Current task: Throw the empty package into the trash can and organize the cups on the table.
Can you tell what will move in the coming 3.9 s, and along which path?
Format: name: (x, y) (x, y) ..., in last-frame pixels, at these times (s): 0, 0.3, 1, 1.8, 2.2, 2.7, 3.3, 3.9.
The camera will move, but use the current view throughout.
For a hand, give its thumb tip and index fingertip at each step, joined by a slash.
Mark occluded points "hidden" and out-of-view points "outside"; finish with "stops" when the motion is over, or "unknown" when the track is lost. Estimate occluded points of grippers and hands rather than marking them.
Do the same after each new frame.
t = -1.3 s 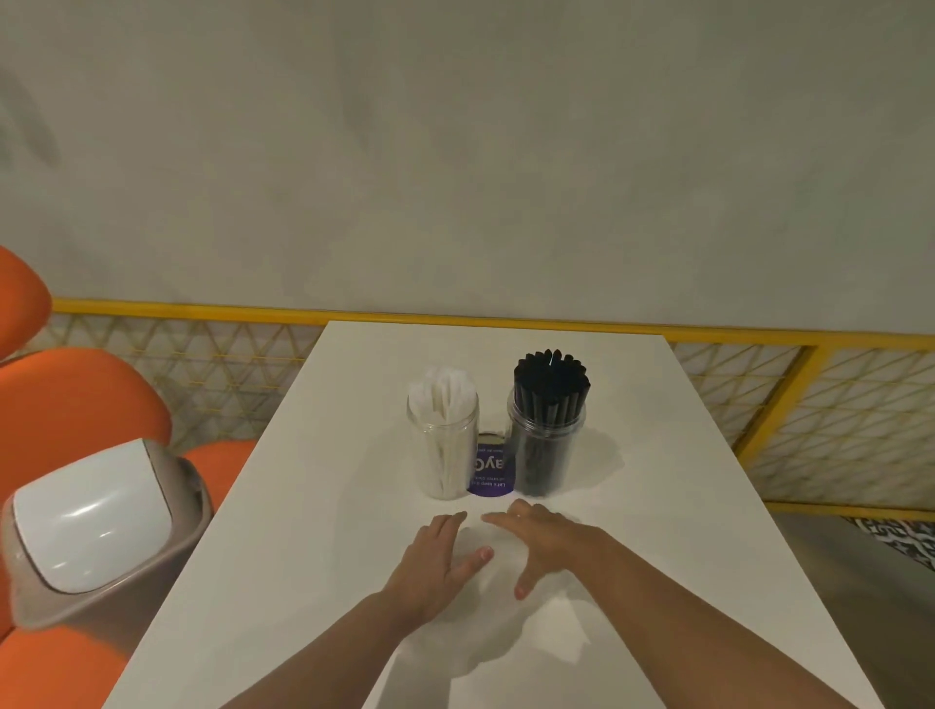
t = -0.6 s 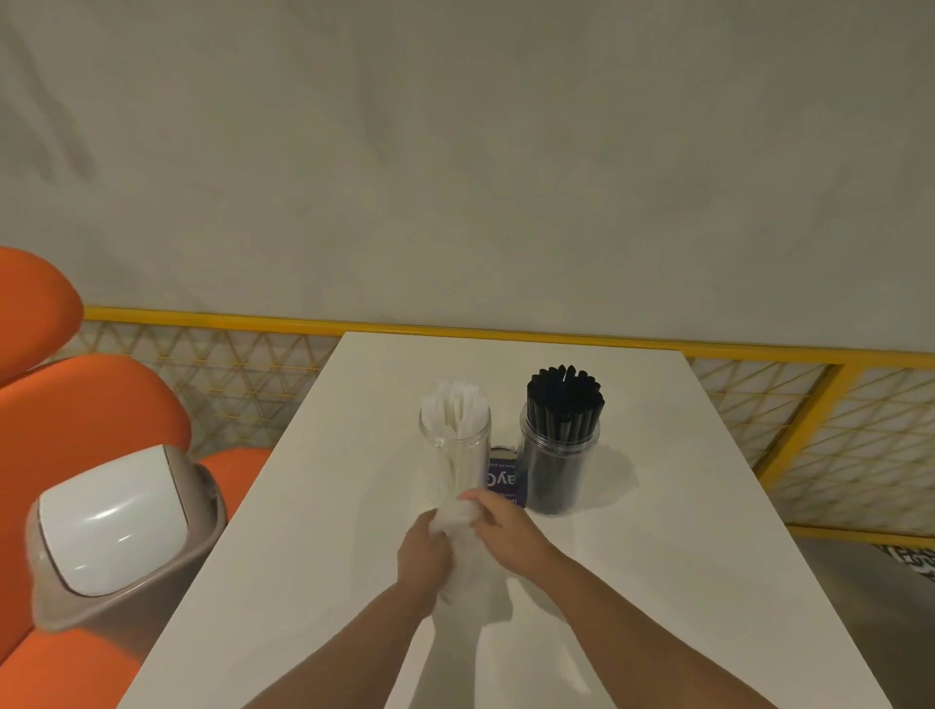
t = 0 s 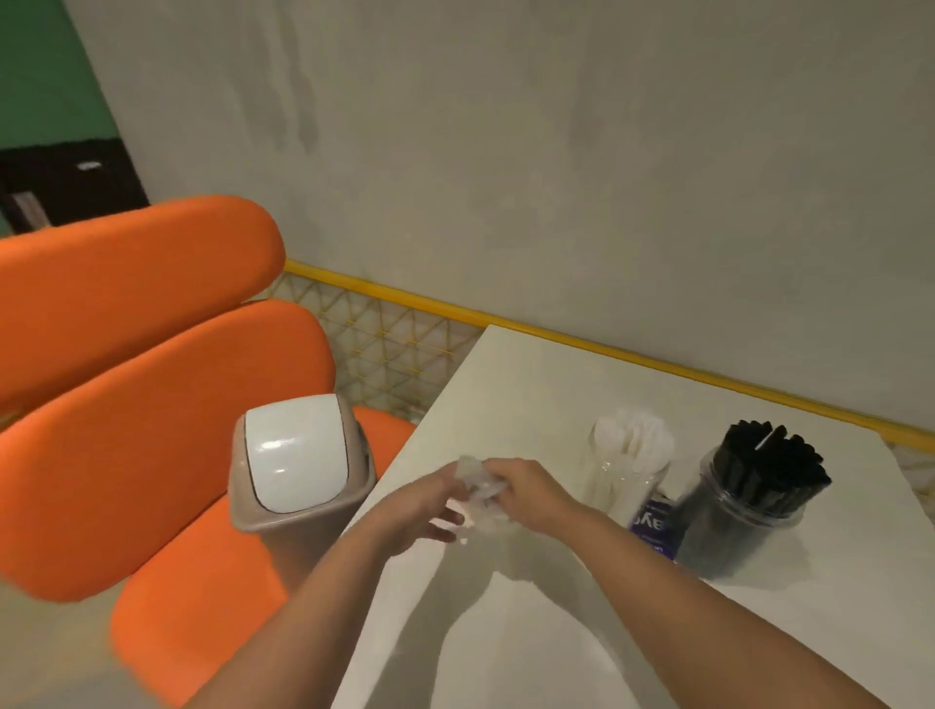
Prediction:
clear plastic straw wrapper: (479, 491) (358, 456) (329, 474) hidden hidden hidden hidden hidden
clear cup of white straws: (625, 468) (625, 468) (625, 468) (625, 468) (622, 468) (596, 403) (604, 379) (615, 382)
white trash can swing lid: (297, 452) (297, 452) (295, 416) (292, 459) stops
left hand: (474, 497)/(491, 479) (350, 463)/(363, 435) (331, 489)/(314, 458) (544, 499)/(532, 426) (620, 504)/(603, 429) (601, 426)/(577, 376) (607, 405)/(567, 365) (713, 505)/(688, 433)
right hand: (494, 487)/(472, 497) (361, 456)/(362, 448) (365, 465)/(357, 436) (538, 497)/(546, 489) (613, 487)/(657, 448) (595, 415)/(621, 386) (635, 369)/(663, 352) (778, 467)/(794, 409)

